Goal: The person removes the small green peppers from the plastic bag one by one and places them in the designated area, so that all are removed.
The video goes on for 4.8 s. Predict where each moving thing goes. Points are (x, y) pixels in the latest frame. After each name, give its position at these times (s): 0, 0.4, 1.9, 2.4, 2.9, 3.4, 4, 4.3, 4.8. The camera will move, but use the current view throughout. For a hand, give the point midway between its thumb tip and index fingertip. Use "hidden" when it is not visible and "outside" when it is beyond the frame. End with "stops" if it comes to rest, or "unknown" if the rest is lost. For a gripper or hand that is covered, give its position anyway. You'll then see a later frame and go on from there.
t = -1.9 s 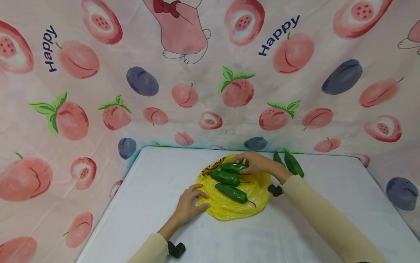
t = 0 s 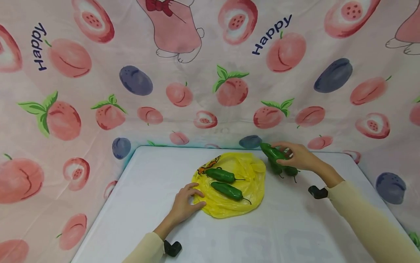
small green pepper: (274, 154) (290, 153) (304, 158) (302, 164) stops
right hand: (275, 155) (289, 154) (304, 156) (302, 161) (300, 163) (300, 162) (300, 162) (302, 161) (304, 163)

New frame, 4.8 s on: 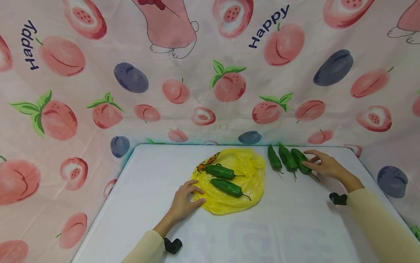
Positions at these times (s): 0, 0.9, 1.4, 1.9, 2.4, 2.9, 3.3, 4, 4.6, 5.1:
right hand: (304, 158) (301, 153) (298, 149) (287, 145) (273, 144) (258, 143) (244, 146) (226, 158) (219, 168) (218, 170)

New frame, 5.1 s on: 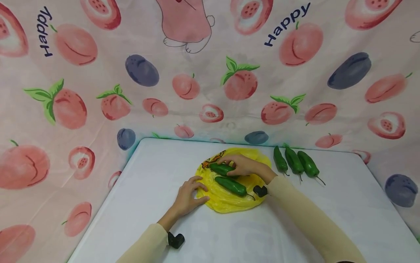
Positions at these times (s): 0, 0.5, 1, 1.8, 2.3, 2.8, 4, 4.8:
small green pepper: (222, 169) (223, 170) (223, 170) (225, 166) (231, 165) (246, 166) (278, 174) (284, 182)
right hand: (223, 168) (223, 170) (224, 170) (226, 168) (232, 166) (246, 167) (278, 176) (284, 183)

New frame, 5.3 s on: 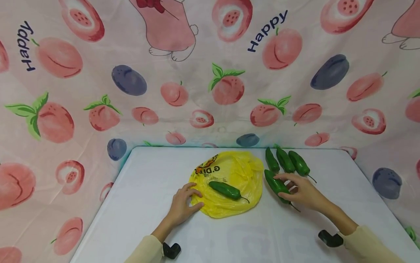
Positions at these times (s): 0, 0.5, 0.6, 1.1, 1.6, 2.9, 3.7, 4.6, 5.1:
right hand: (277, 187) (277, 188) (276, 189) (277, 189) (277, 189) (276, 190) (281, 185) (279, 169) (274, 167)

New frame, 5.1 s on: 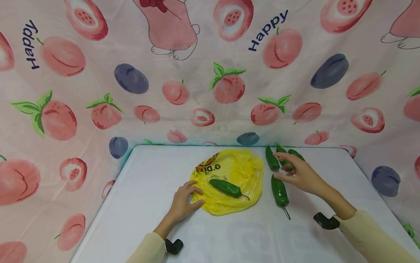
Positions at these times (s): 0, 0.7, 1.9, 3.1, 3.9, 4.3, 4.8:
small green pepper: (226, 188) (226, 188) (226, 188) (225, 188) (225, 187) (224, 186) (225, 176)
right hand: (274, 165) (252, 165) (224, 177) (223, 186) (223, 187) (222, 185) (222, 176)

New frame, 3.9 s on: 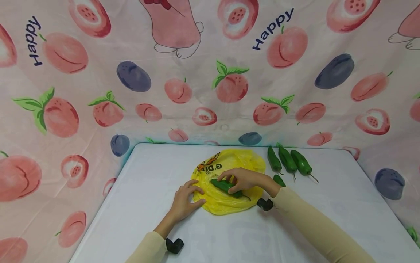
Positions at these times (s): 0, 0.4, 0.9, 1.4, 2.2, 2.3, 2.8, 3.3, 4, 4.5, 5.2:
small green pepper: (226, 187) (225, 185) (226, 176) (223, 166) (224, 161) (224, 161) (232, 161) (242, 164) (259, 167) (274, 168) (294, 176)
right hand: (224, 186) (223, 185) (224, 176) (221, 165) (222, 159) (223, 159) (231, 160) (240, 162) (259, 166) (274, 168) (292, 172)

